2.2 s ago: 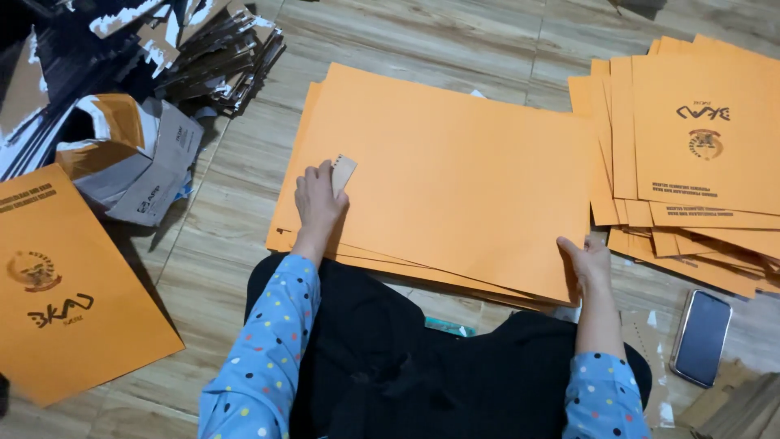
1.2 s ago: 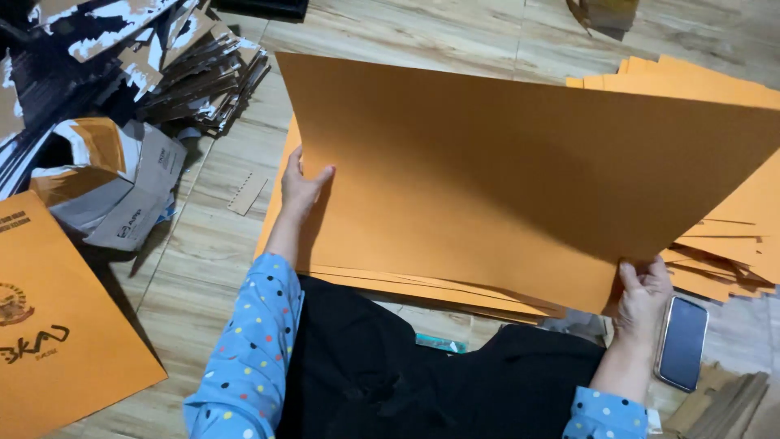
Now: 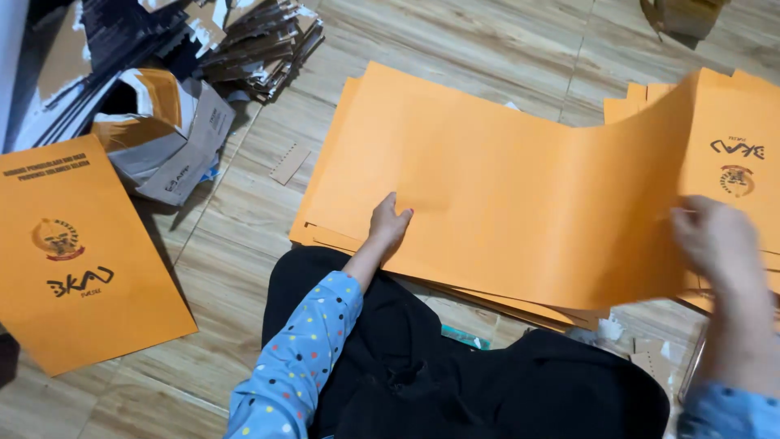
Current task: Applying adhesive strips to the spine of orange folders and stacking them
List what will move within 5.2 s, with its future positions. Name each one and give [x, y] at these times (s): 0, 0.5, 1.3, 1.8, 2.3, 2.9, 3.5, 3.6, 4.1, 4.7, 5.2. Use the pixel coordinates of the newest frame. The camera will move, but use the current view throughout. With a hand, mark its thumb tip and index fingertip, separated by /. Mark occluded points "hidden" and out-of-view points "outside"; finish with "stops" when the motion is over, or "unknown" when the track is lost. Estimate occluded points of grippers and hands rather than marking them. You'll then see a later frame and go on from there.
orange printed folder sheet: [518, 198] [483, 192] [489, 181] [490, 182] [491, 183] [495, 184] [511, 173] [512, 174] [504, 175] stops
small perforated cardboard strip: [290, 163] [290, 163] [290, 163] [289, 162] [290, 149] [407, 238] [413, 240] [413, 240] [404, 239] stops
left hand: [408, 207]/[402, 198] [422, 198]/[415, 206] [394, 190]/[393, 188] [292, 176]/[271, 155] [291, 157]/[280, 148] [399, 276]/[415, 215] [399, 269]/[417, 224] [399, 269]/[416, 224] [393, 270]/[406, 227] stops
right hand: [677, 216]/[674, 218] [426, 220]/[431, 212] [492, 233]/[537, 195] [492, 236]/[535, 198] [493, 234]/[538, 197] [496, 235]/[541, 200] [512, 228]/[576, 190] [512, 228]/[574, 190] [506, 232]/[560, 192] [501, 231]/[553, 190] [502, 231]/[550, 189]

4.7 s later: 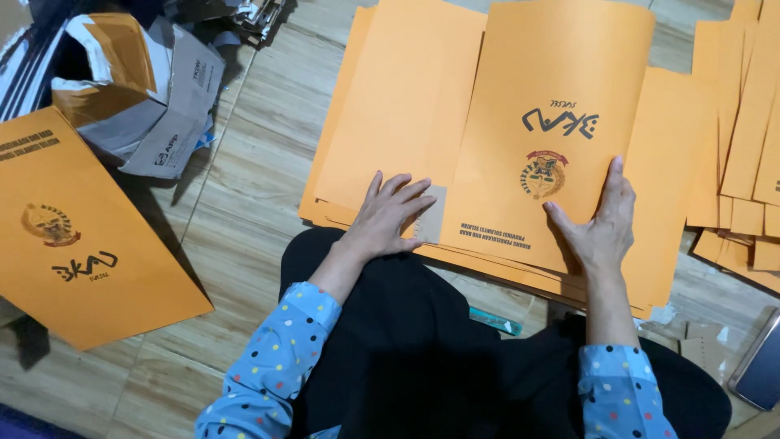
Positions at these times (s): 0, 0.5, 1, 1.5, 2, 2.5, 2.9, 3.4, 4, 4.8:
left hand: [416, 246]/[431, 202] [421, 245]/[432, 201] [419, 241]/[431, 224] [426, 238]/[433, 223] [420, 226]/[430, 231] [416, 232]/[433, 225] [414, 232]/[435, 221] [417, 243]/[436, 221] stops

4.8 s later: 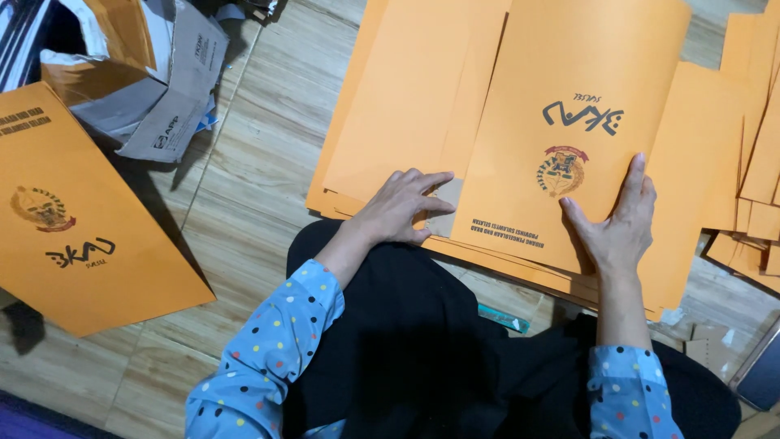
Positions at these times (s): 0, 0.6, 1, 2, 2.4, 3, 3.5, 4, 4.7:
left hand: [427, 234]/[452, 212] [428, 235]/[452, 213] [434, 209]/[452, 213] [427, 225]/[453, 207] [429, 224]/[453, 207] [433, 220]/[444, 217] [416, 231]/[441, 214] [441, 242]/[443, 215] [440, 243]/[442, 215]

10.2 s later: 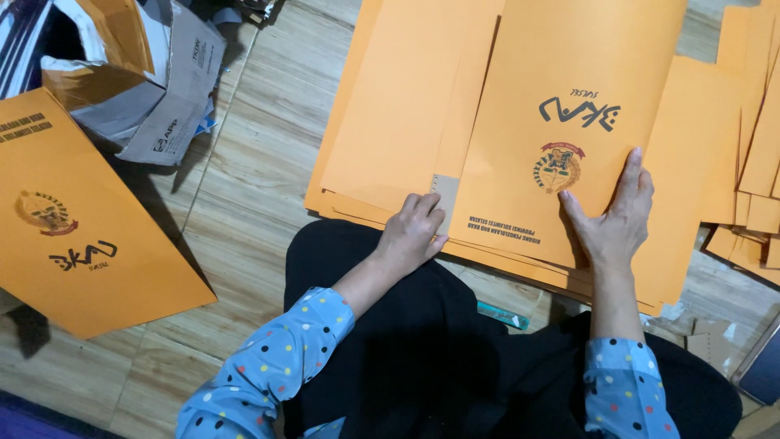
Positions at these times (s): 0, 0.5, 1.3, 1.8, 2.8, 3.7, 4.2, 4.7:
orange printed folder sheet: [569, 126] [566, 127] [558, 131] [554, 137] [549, 132] [546, 143] stops
left hand: [441, 238]/[438, 217] [441, 239]/[437, 217] [440, 237]/[436, 224] [480, 224]/[494, 199] [514, 229]/[547, 188] [510, 232]/[545, 192] [520, 218]/[548, 193] [516, 234]/[545, 189]
right hand: [565, 195]/[641, 149] [565, 189]/[635, 152] [561, 183]/[615, 151] [561, 187]/[615, 154] [597, 240]/[680, 233] [642, 86]/[731, 85] [651, 64]/[743, 47] [607, 220]/[683, 182]

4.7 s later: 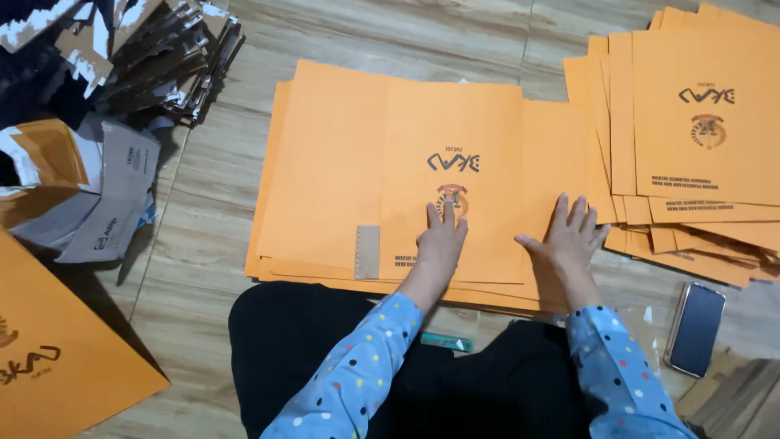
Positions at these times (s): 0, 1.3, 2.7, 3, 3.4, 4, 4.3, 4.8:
orange printed folder sheet: [452, 182] [421, 167] stops
small teal lighter-shaped tool: [446, 341] [429, 334] [523, 95] [506, 135] [460, 275] [456, 284] [452, 295] [489, 273]
left hand: [448, 263]/[463, 220] [468, 273]/[472, 247] [446, 258]/[456, 222] [446, 258]/[456, 223] [446, 257]/[457, 224] [445, 257]/[451, 226] [445, 259]/[451, 228] [449, 289]/[452, 253]
right hand: [517, 237]/[566, 195] [429, 338]/[431, 327] [522, 105]/[533, 98] [506, 146]/[515, 138] [460, 282]/[466, 274] [461, 293]/[466, 286] [455, 303]/[461, 297] [486, 279]/[492, 268]

